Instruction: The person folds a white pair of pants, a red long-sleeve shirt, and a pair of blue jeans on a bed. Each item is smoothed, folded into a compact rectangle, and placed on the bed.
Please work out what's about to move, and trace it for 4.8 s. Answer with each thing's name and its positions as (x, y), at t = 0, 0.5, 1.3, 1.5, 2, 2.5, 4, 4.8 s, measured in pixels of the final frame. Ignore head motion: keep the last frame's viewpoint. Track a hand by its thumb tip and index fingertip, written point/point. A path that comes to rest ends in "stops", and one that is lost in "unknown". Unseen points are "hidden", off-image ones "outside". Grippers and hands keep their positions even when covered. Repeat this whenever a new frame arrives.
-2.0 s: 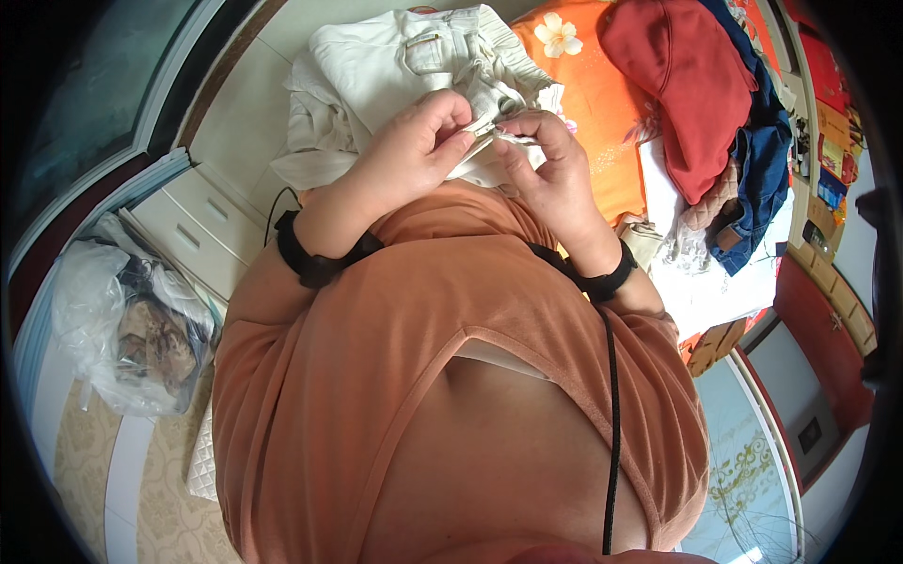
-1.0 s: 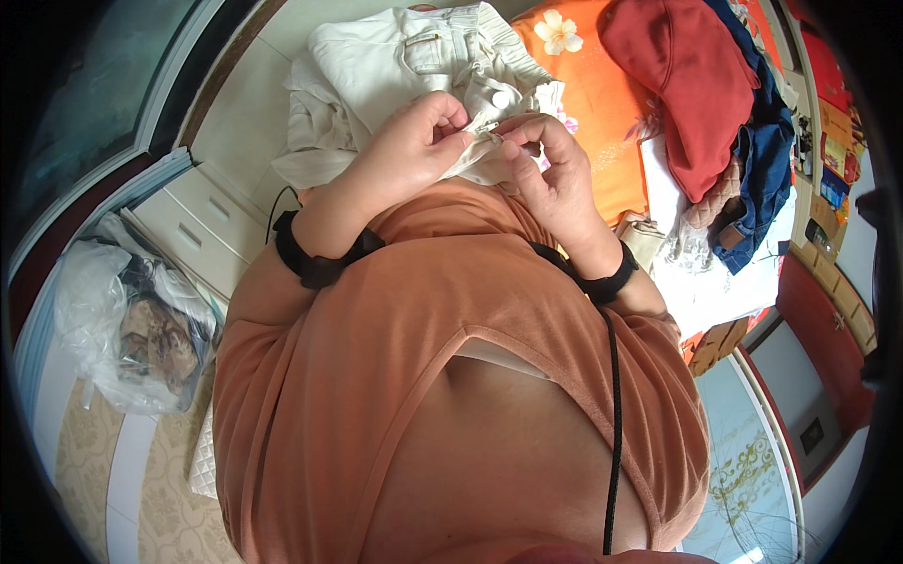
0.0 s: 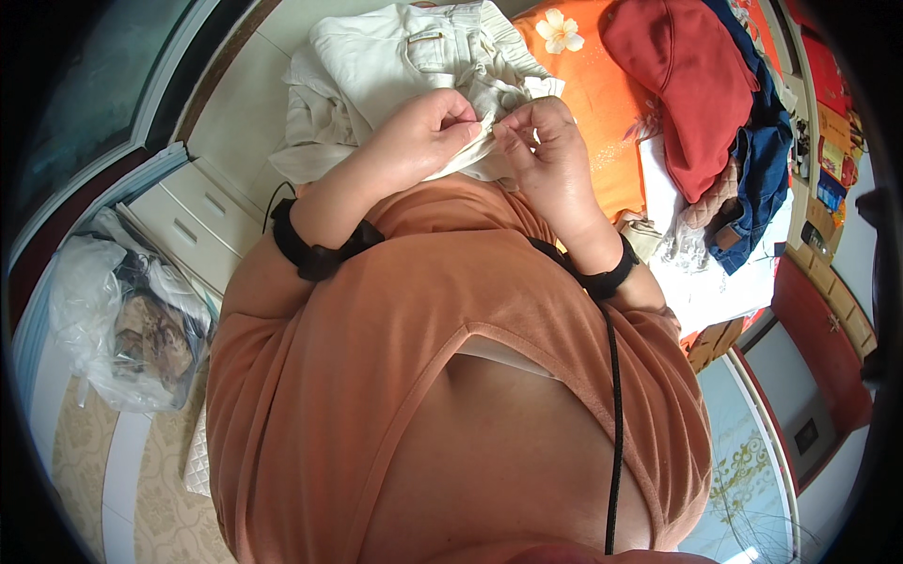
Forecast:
right hand: (501, 131)/(512, 127) (507, 124)/(511, 124) (511, 132)/(516, 126) (516, 126)/(523, 122) (512, 130)/(516, 124) (508, 134)/(511, 131) (486, 151)/(513, 133) (506, 134)/(513, 136)

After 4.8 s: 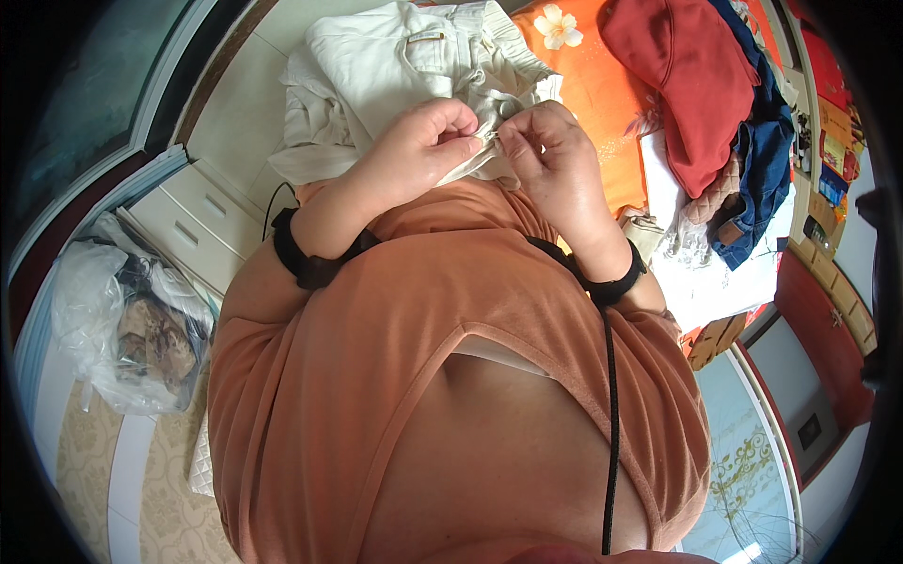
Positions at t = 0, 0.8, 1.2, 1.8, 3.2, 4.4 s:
white pants: (409, 78) (409, 82) (410, 80) (412, 78) (443, 83) (442, 92)
left hand: (477, 145)/(475, 136) (479, 145)/(470, 146) (479, 146)/(469, 145) (470, 138)/(469, 138) (518, 180)/(503, 150) (428, 228)/(445, 231)
right hand: (506, 132)/(512, 133) (502, 138)/(508, 134) (501, 140)/(512, 136) (486, 172)/(489, 145) (620, 91)/(593, 100) (619, 60)/(608, 66)

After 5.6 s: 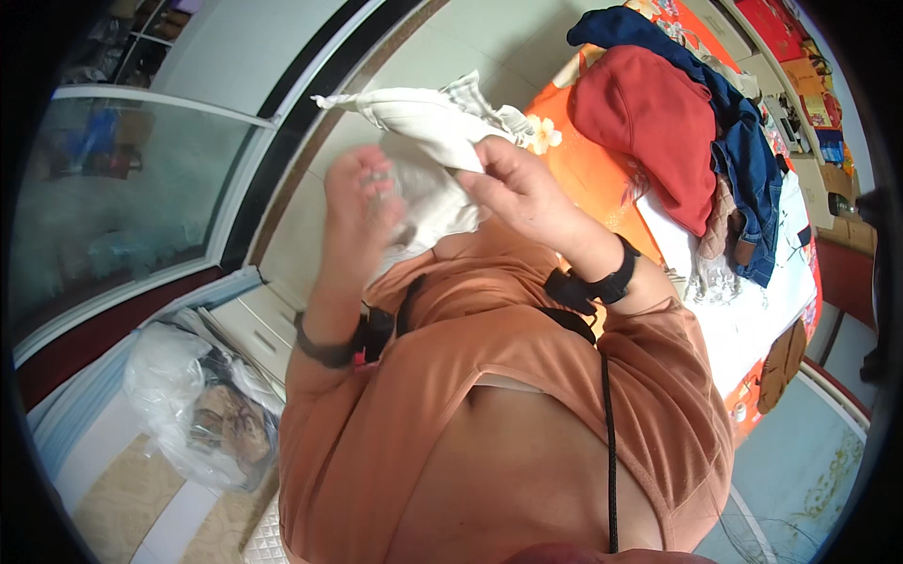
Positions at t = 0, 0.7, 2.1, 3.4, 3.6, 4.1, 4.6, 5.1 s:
white pants: (435, 155) (345, 151) (417, 253) (424, 224) (428, 216) (328, 132) (245, 146) (273, 154)
left hand: (405, 200)/(373, 153) (247, 191)/(253, 167) (357, 305)/(365, 314) (397, 326)/(413, 290) (380, 296)/(400, 281) (267, 270)/(254, 275) (174, 267)/(165, 276) (177, 254)/(163, 262)
right hand: (462, 184)/(474, 187) (465, 121)/(470, 76) (498, 275)/(520, 276) (553, 307)/(485, 270) (558, 307)/(505, 239) (388, 96)/(359, 75) (347, 105)/(290, 15) (311, 108)/(272, 86)

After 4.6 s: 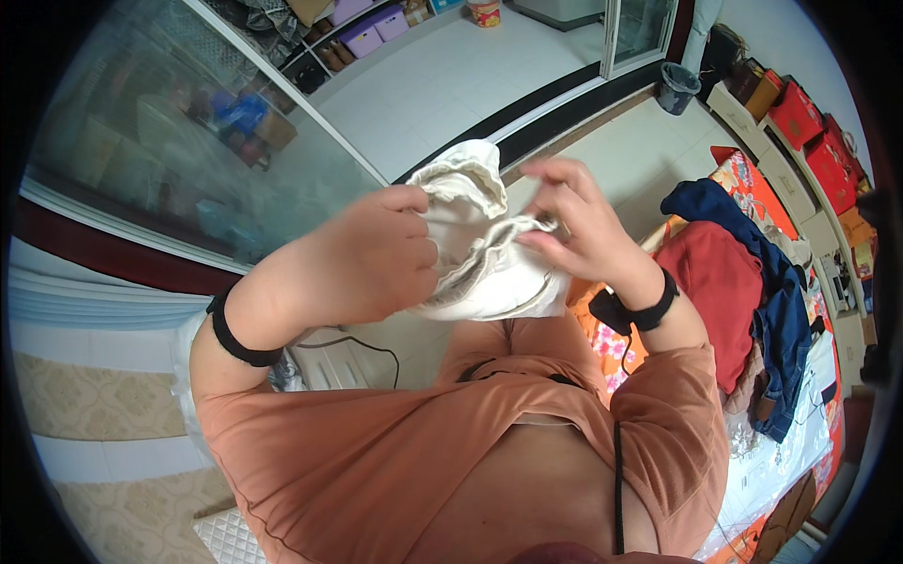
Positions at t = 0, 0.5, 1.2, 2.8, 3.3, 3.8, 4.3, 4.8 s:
white pants: (483, 247) (486, 256) (492, 131) (544, 355) (539, 348) (501, 178) (516, 336) (505, 340)
left hand: (407, 286)/(398, 287) (410, 279)/(400, 279) (465, 217)/(480, 208) (506, 368)/(515, 371) (487, 328)/(497, 315) (406, 214)/(412, 181) (457, 358)/(474, 362) (436, 400)/(447, 379)
right hand: (529, 246)/(528, 187) (503, 234)/(488, 210) (515, 27)/outside (657, 367)/(652, 354) (550, 286)/(553, 290) (607, 134)/(593, 124) (570, 345)/(570, 348) (580, 369)/(565, 360)

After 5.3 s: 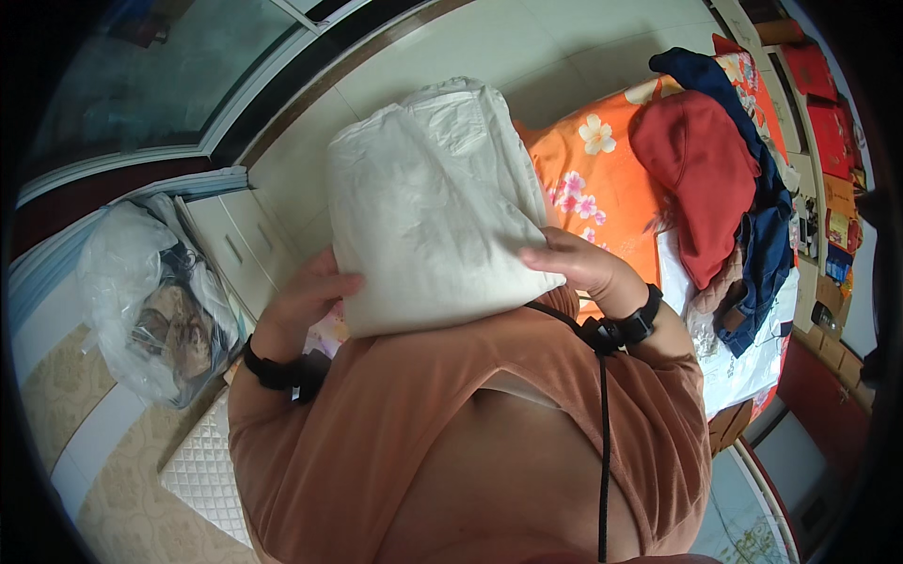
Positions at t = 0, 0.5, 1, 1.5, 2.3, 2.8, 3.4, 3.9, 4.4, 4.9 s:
white pants: (435, 219) (468, 255) (458, 176) (458, 177) (450, 154) (459, 169) (468, 174) (471, 171) (494, 149) (647, 335)
left hand: (358, 278)/(375, 253) (460, 249)/(481, 207) (403, 181)/(420, 172) (394, 206)/(393, 200) (349, 170)/(353, 152) (384, 181)/(392, 185) (392, 195)/(395, 194) (411, 188)/(427, 187) (406, 142)/(428, 135) (494, 173)/(504, 169)
right hand: (517, 266)/(502, 262) (539, 334)/(525, 324) (521, 139)/(521, 142) (539, 201)/(545, 191) (566, 141)/(561, 138) (549, 192)/(560, 196) (566, 202)/(568, 199) (522, 170)/(516, 174) (553, 187)/(530, 181) (622, 375)/(638, 365)

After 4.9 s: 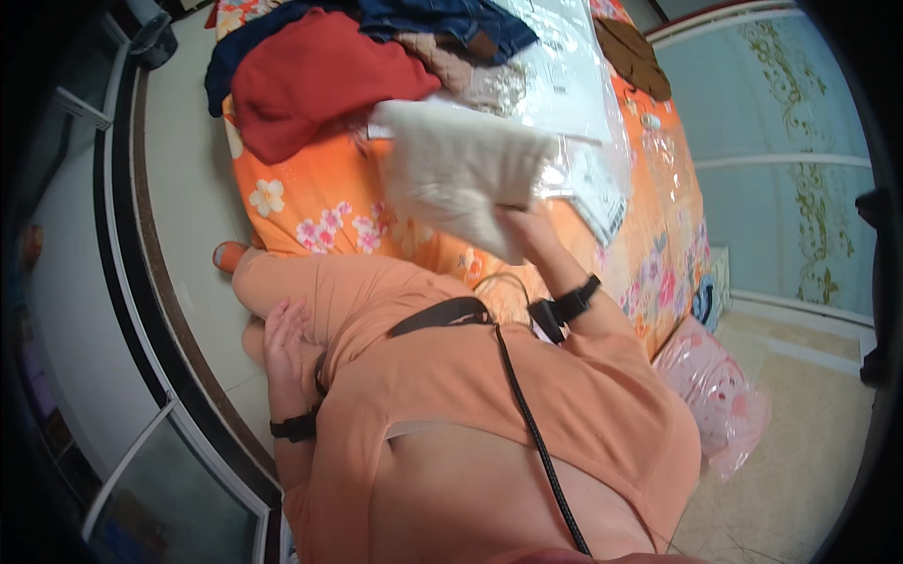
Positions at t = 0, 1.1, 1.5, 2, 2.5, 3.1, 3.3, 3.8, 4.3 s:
white pants: (463, 172) (551, 170) stops
red long-sleeve shirt: (317, 78) (317, 78) (301, 76) (283, 208) (269, 249) (274, 288) (278, 282) (296, 268) (288, 267)
left hand: (282, 317)/(285, 299) (280, 327)/(280, 314) (265, 361)/(265, 347) (267, 305)/(260, 282) (290, 338)/(256, 318) (274, 398)/(244, 367) (269, 428)/(249, 402) (275, 393)/(246, 394) (305, 321)/(300, 310)
right hand: (499, 210)/(497, 185) (353, 118)/(356, 71) (339, 81)/(330, 68) (323, 277)/(289, 252) (300, 308)/(284, 295) (289, 232)/(291, 231) (329, 153)/(330, 158) (324, 239)/(328, 238) (341, 310)/(333, 305)

